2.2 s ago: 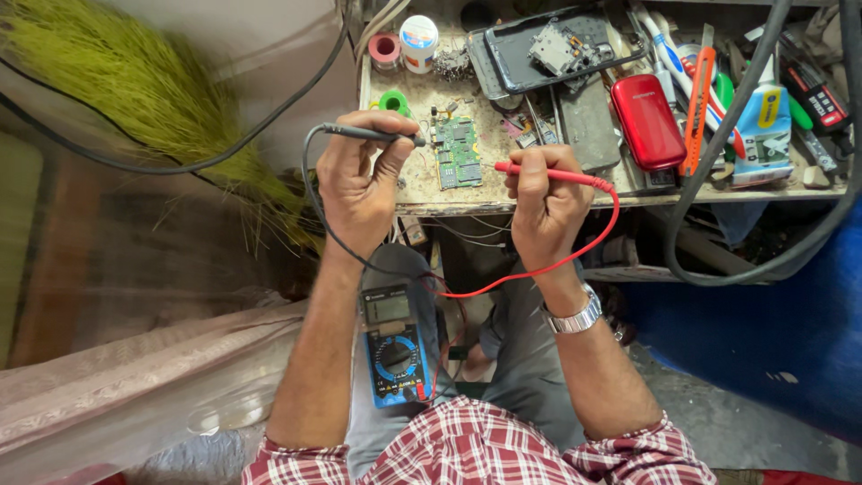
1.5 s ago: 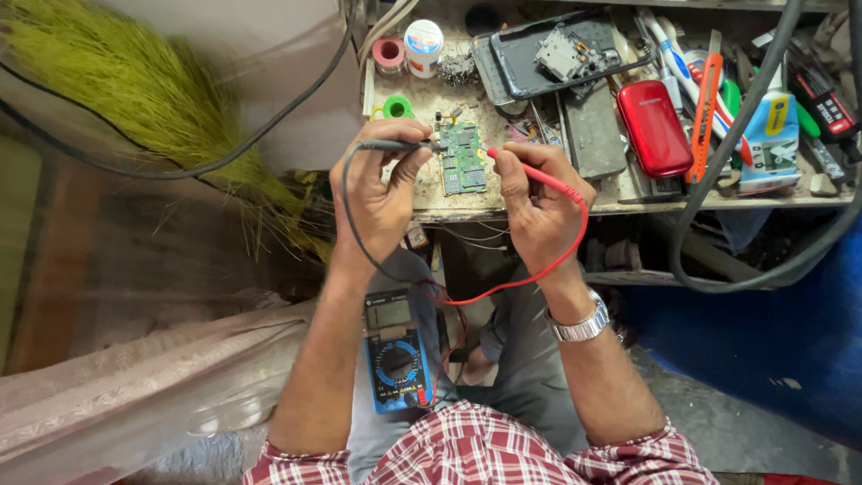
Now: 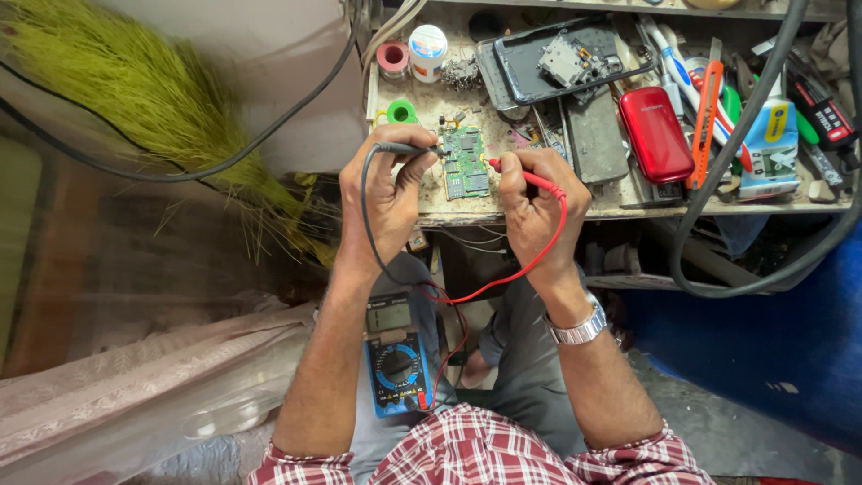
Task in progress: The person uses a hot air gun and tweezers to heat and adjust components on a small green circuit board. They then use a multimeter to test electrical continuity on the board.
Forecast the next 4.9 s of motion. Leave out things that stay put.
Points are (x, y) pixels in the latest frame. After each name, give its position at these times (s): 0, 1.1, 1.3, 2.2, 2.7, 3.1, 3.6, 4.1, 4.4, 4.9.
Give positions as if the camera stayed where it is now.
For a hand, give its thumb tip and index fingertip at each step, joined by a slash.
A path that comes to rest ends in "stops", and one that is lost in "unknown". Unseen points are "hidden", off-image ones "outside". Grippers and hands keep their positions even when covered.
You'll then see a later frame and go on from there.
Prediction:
black multimeter probe: (407, 150) (417, 155) (419, 156) (422, 155) (418, 153) (412, 148) (405, 141) (407, 140) (407, 140) (399, 133)
right hand: (508, 156)/(508, 162) (506, 158)/(506, 164) (506, 157)/(506, 164) (506, 158)/(506, 165) (504, 158)/(505, 165) (507, 152)/(505, 156) (501, 150)/(502, 157) (491, 140)/(493, 149) (486, 136)/(489, 146) (497, 143)/(500, 152)

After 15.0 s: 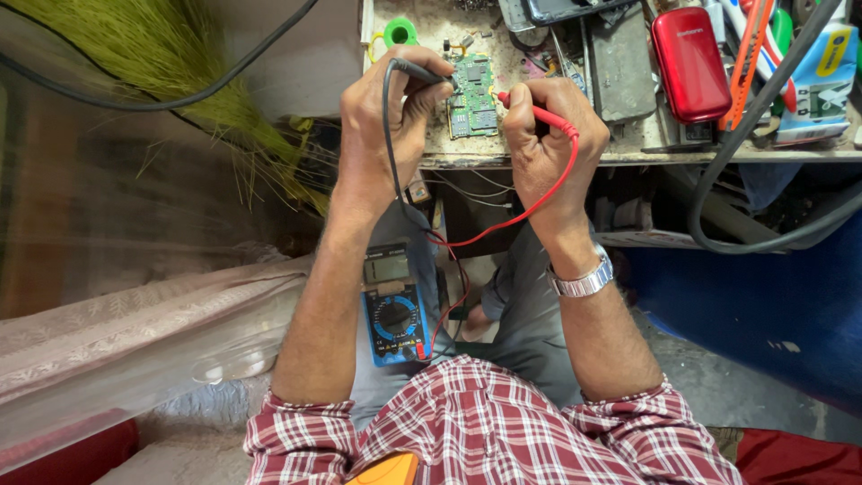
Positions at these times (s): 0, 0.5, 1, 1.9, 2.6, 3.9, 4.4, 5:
black multimeter probe: (422, 73) (422, 74) (422, 73) (414, 70) (417, 68) (406, 61) stops
red multimeter probe: (539, 113) (540, 114) (540, 113) (539, 113) (539, 113) (539, 113) (540, 113) (521, 94)
right hand: (517, 86)/(518, 98) (518, 86)/(517, 97) (519, 86)/(518, 96) (518, 87)/(520, 94) (518, 85)/(519, 96) (518, 85)/(520, 96) (517, 85)/(519, 96) (491, 82)/(491, 79)

